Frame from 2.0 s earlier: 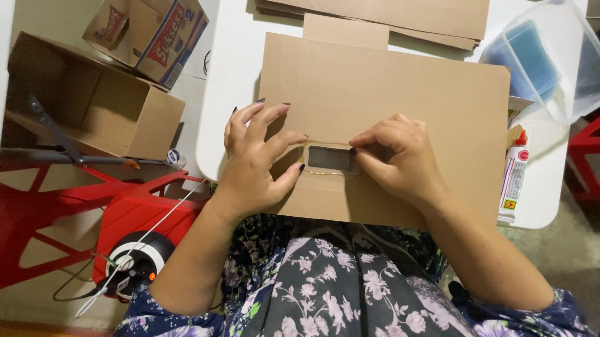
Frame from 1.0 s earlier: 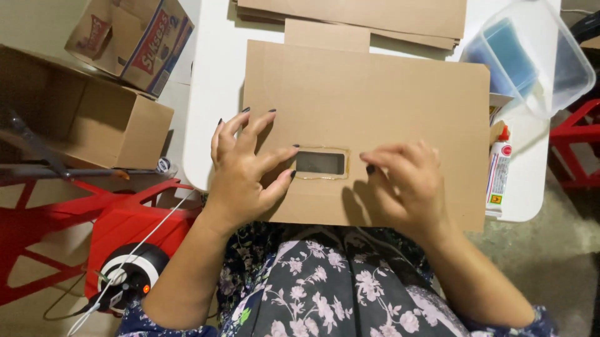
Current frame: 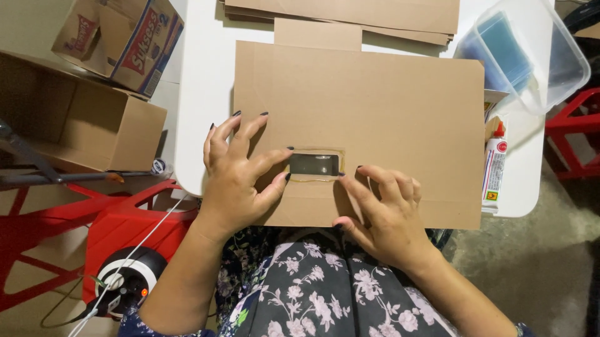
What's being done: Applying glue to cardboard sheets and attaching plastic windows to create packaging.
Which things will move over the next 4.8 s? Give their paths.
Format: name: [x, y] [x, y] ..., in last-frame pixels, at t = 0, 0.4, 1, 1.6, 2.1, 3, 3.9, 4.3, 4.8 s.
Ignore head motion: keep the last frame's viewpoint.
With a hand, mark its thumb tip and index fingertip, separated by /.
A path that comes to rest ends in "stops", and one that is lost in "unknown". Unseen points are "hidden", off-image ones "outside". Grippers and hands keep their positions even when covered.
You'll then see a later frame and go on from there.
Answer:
left hand: [284, 175]/[288, 156] [284, 175]/[288, 156] [284, 176]/[288, 155] [278, 167]/[289, 154] [277, 164]/[289, 153] [279, 165]/[285, 148] [285, 176]/[287, 140] [280, 168]/[277, 125] [280, 172]/[314, 159]
right hand: [337, 220]/[343, 178] [338, 228]/[355, 163] [339, 221]/[357, 152] [335, 232]/[348, 166] [335, 228]/[348, 165] [298, 219]/[320, 138] [326, 198]/[344, 126] [439, 143]/[410, 123] [429, 184]/[399, 209]

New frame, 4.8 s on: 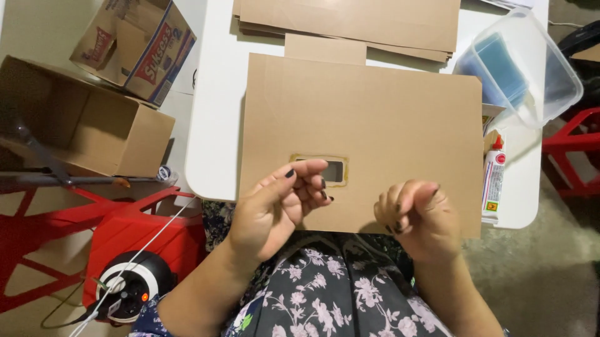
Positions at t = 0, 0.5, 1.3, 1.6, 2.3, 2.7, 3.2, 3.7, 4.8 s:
left hand: [289, 173]/[322, 163] [347, 274]/[354, 261] [342, 237]/[345, 205] [341, 225]/[347, 204] [336, 221]/[348, 205] [337, 220]/[348, 205] [336, 218]/[348, 205] [327, 214]/[316, 187] [316, 206]/[309, 180]
right hand: [431, 189]/[401, 213] [355, 271]/[335, 268] [369, 198]/[352, 186] [367, 186]/[352, 167] [366, 197]/[350, 183] [366, 194]/[350, 183] [359, 191]/[348, 174] [350, 205]/[346, 183] [349, 203]/[345, 184]

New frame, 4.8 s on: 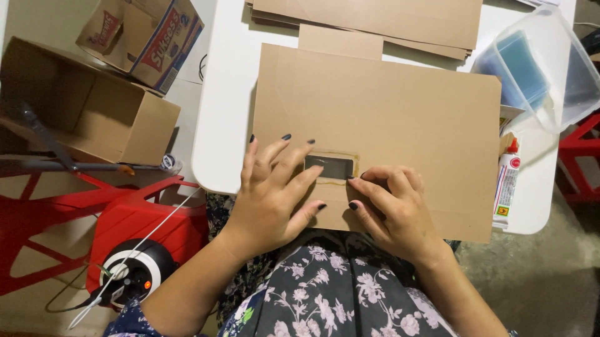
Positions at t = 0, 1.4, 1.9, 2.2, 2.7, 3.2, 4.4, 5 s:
left hand: [323, 204]/[317, 177] [320, 199]/[322, 168] [325, 203]/[326, 167] [315, 199]/[320, 175] [314, 206]/[307, 184] [314, 203]/[306, 184] [343, 250]/[365, 238] [343, 232]/[349, 202]
right hand: [356, 202]/[353, 182] [353, 201]/[353, 181] [354, 201]/[353, 181] [353, 201]/[354, 181] [331, 213]/[329, 186] [322, 214]/[323, 187] [361, 234]/[353, 221] [372, 200]/[359, 177]

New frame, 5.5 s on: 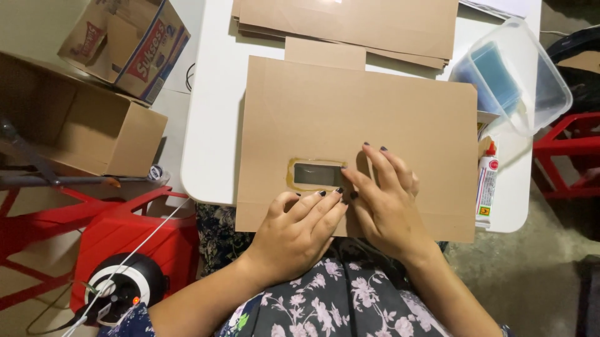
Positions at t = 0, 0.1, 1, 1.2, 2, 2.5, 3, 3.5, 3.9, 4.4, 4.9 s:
left hand: [334, 228]/[343, 203] [336, 233]/[343, 203] [292, 147]/[293, 95] [292, 147]/[293, 97] [288, 141]/[294, 98] [286, 127]/[291, 89] [286, 123]/[290, 89] [291, 125]/[291, 90] [295, 128]/[290, 90] [299, 133]/[291, 91] [301, 138]/[291, 90]
right hand: [359, 197]/[346, 173] [356, 192]/[346, 168] [306, 224]/[300, 209] [300, 206]/[298, 188] [303, 212]/[296, 197] [301, 201]/[293, 172] [304, 207]/[293, 177] [318, 196]/[304, 160] [322, 193]/[311, 157] [348, 195]/[342, 158] [353, 190]/[347, 155]

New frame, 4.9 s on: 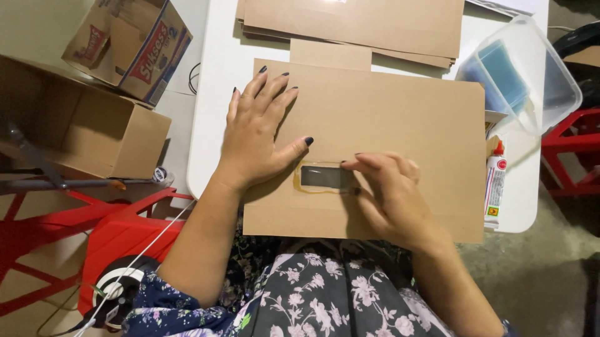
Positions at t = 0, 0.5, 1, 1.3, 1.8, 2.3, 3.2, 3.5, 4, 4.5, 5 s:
left hand: [307, 141]/[297, 93] [308, 141]/[298, 93] [307, 140]/[297, 93] [307, 139]/[297, 94] [307, 140]/[296, 95] [306, 141]/[296, 93] [298, 200]/[291, 200] [297, 235]/[302, 238] [337, 253]/[330, 218] [322, 246]/[301, 232] [320, 240]/[297, 229]
right hand: [360, 194]/[354, 159] [369, 205]/[365, 170] [369, 200]/[368, 163] [370, 213]/[364, 181] [326, 215]/[314, 183] [354, 213]/[344, 183] [337, 209]/[328, 187] [378, 205]/[376, 207] [360, 210]/[346, 201] [324, 203]/[308, 192] [326, 205]/[304, 195]

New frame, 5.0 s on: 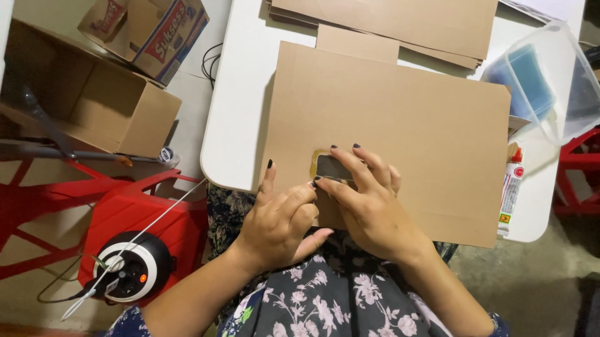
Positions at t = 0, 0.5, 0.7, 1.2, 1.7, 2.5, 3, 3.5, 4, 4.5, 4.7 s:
left hand: [332, 228]/[310, 215] [334, 227]/[312, 213] [334, 225]/[313, 213] [336, 225]/[315, 211] [350, 230]/[331, 224] [367, 234]/[364, 210] [363, 233]/[364, 210] [363, 225]/[363, 190] [334, 144]/[338, 97] [326, 151]/[339, 97] [316, 149]/[338, 99]
right hand: [341, 194]/[320, 182] [354, 200]/[337, 186] [353, 198]/[333, 186] [350, 211]/[342, 187] [395, 195]/[396, 196] [394, 192]/[384, 191] [393, 192]/[381, 187] [401, 170]/[394, 165] [388, 174]/[383, 171] [350, 149]/[358, 108] [357, 153]/[359, 111]

